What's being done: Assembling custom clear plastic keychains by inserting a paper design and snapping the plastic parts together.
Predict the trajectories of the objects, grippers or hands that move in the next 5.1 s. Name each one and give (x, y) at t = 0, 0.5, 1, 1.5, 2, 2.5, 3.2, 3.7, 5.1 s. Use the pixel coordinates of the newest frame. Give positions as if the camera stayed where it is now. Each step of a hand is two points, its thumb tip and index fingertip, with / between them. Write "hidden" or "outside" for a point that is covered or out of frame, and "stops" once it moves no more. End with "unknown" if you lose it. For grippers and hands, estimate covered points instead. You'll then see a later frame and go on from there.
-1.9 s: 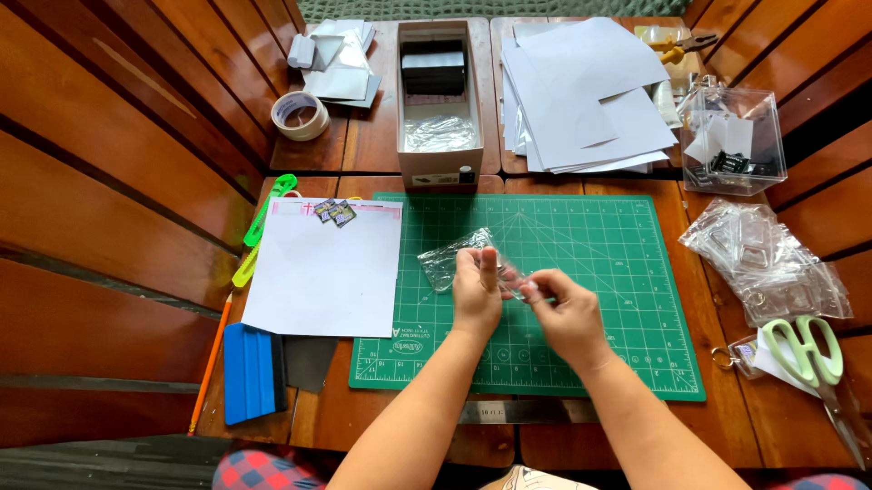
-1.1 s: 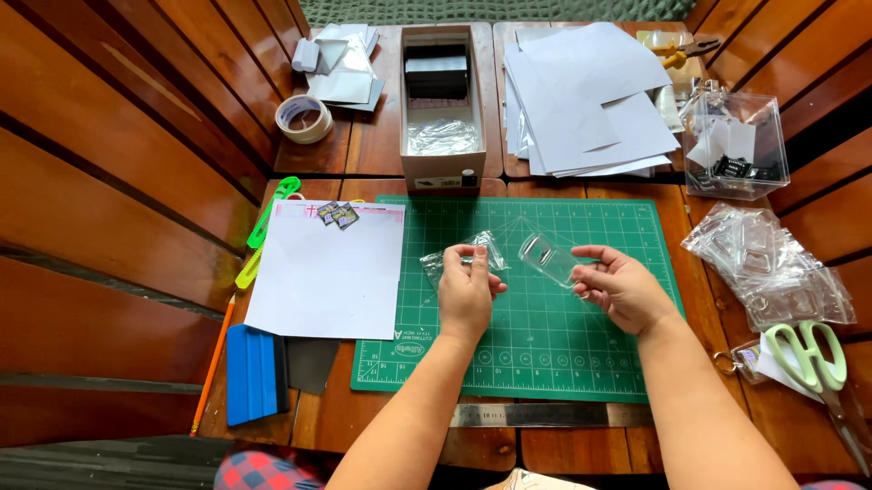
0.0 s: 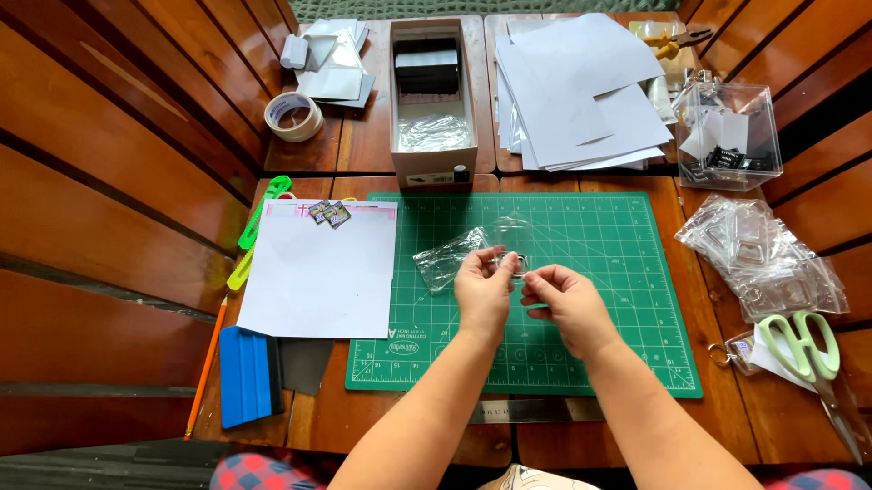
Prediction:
clear plastic bottle-opener keychain: (512, 248) (561, 250) (555, 253) (534, 244) (515, 257) (509, 250) (506, 252) (507, 257) (513, 253)
left hand: (515, 256)/(506, 249) (485, 243)/(475, 235) (482, 249)/(475, 242) (529, 271)/(507, 247) (517, 262)/(501, 231) (503, 253)/(495, 227) (504, 256)/(493, 228) (504, 259)/(492, 243) (512, 258)/(507, 234)
right hand: (528, 275)/(527, 280) (587, 241)/(587, 245) (580, 248)/(582, 249) (562, 256)/(557, 249) (539, 263)/(525, 261) (530, 269)/(523, 255) (524, 268)/(519, 258) (524, 268)/(522, 266) (529, 266)/(534, 265)

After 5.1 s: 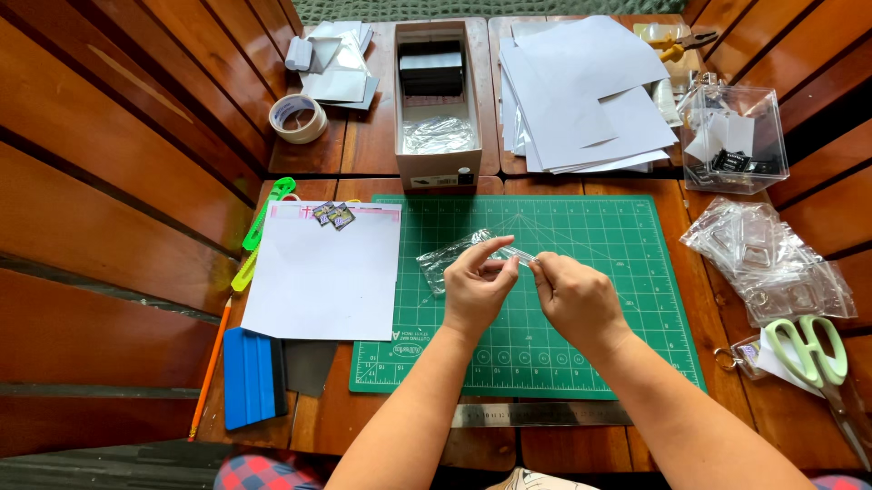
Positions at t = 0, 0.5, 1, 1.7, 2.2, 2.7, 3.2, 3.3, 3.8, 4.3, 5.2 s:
clear plastic bottle-opener keychain: (516, 255) (508, 259) (509, 262) (512, 262) (516, 262) (522, 251) (523, 248) (523, 248) (519, 252) (514, 256) (539, 254)
left hand: (515, 260)/(510, 235) (508, 265)/(508, 250) (509, 269)/(511, 258) (513, 270)/(517, 260) (515, 269)/(519, 259) (513, 262)/(509, 235) (522, 250)/(495, 228) (521, 250)/(498, 224) (519, 256)/(499, 227) (513, 260)/(498, 236) (491, 285)/(464, 231)
right hand: (532, 268)/(537, 267) (527, 269)/(533, 279) (529, 269)/(536, 281) (533, 271)/(535, 273) (535, 273)/(534, 271) (538, 263)/(536, 266) (538, 264)/(535, 263) (540, 265)/(536, 264) (534, 269)/(533, 268) (532, 273)/(532, 273) (570, 264)/(559, 267)

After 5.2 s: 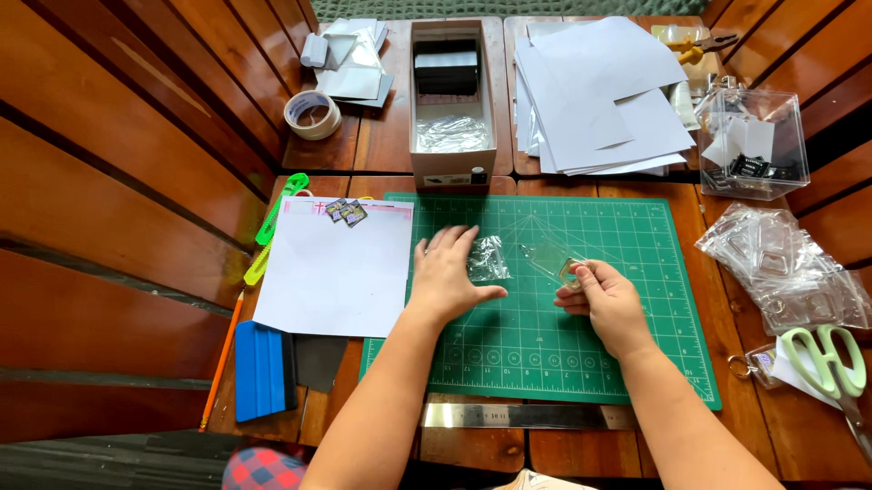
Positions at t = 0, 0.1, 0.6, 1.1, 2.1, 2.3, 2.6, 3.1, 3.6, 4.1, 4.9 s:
clear plastic bottle-opener keychain: (552, 256) (550, 252) (549, 257) (548, 248) (528, 262) (527, 262) (526, 263) (531, 280) (523, 272) (513, 287) (256, 273)
small clear plastic bag: (476, 259) (479, 260) (510, 255) (533, 252) (528, 262) (527, 261) (526, 262) (532, 276) (523, 268) (512, 284) (259, 272)
left hand: (504, 285)/(477, 230) (507, 291)/(481, 231) (535, 285)/(516, 234) (554, 278)/(534, 215) (526, 232)/(527, 225) (524, 229)/(524, 224) (526, 233)/(524, 228) (526, 251)/(526, 250) (512, 249)/(512, 252) (509, 262)/(509, 265) (238, 264)/(240, 265)
right hand: (584, 267)/(572, 269) (582, 263)/(570, 266) (580, 256)/(572, 252) (569, 240)/(565, 232) (544, 240)/(554, 219) (532, 238)/(536, 228) (531, 236)/(532, 231) (526, 250)/(527, 245) (523, 252)/(524, 250) (520, 268)/(525, 268) (713, 290)/(719, 295)

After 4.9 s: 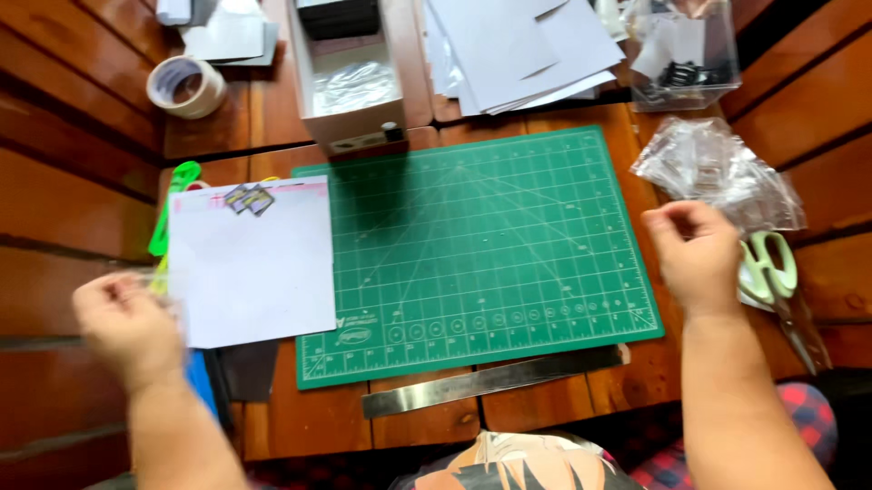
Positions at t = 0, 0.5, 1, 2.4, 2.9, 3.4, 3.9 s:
clear plastic bottle-opener keychain: (153, 286) (190, 296) (169, 323) stops
small clear plastic bag: (153, 286) (192, 293) (168, 321) stops
clear plastic bottle-opener keychain: hidden (696, 159) (680, 139) (432, 218) (438, 216) (438, 220) (450, 238)
small clear plastic bag: hidden (694, 157) (677, 142) (430, 216) (437, 215) (436, 219) (450, 234)
left hand: (126, 281)/(127, 281) (166, 282)/(142, 274) (263, 259)/(259, 258) (465, 244)/(461, 239) (465, 245)/(463, 241) (445, 231)/(445, 233) (435, 233)/(420, 222)
right hand: (649, 213)/(655, 217) (691, 166)/(731, 152) (665, 150)/(702, 128) (470, 233)/(477, 214) (466, 233)/(484, 231) (470, 237)/(479, 240) (473, 236)/(476, 213)

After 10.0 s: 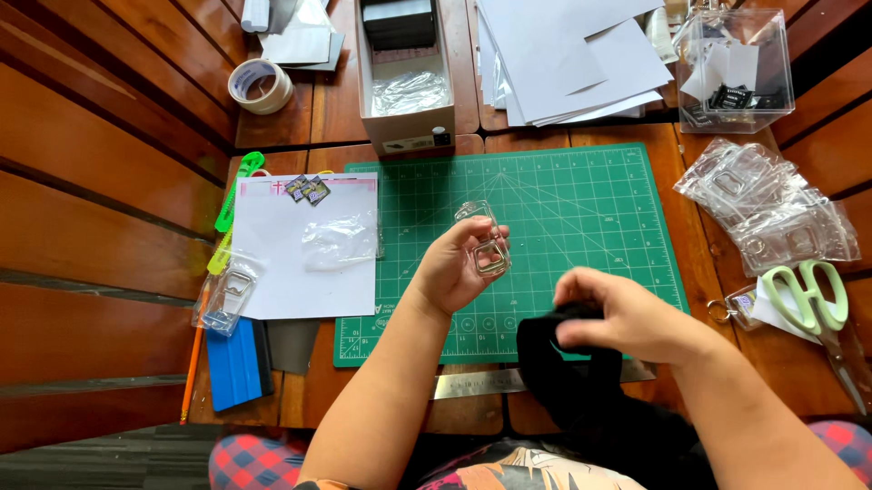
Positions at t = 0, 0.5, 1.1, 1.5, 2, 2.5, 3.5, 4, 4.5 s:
clear plastic bottle-opener keychain: (484, 244) (501, 244) (518, 240) (517, 235) (518, 235) (517, 234) (510, 250) (501, 246) (513, 241)
black cloth: (593, 388) (592, 354) (563, 329) (558, 324) (559, 327) (557, 331) (549, 326) (564, 345) (545, 323)
left hand: (492, 225)/(488, 224) (469, 194)/(522, 206) (501, 198)/(549, 205) (497, 202)/(543, 210) (500, 198)/(547, 207) (499, 202)/(544, 212) (496, 213)/(532, 214) (500, 203)/(502, 221) (496, 210)/(526, 231)
right hand: (563, 326)/(556, 309) (558, 268)/(564, 253) (514, 229)/(538, 201) (509, 230)/(520, 198) (511, 232)/(519, 192) (509, 242)/(516, 194) (520, 226)/(537, 219) (562, 266)/(554, 231) (537, 221)/(535, 189)

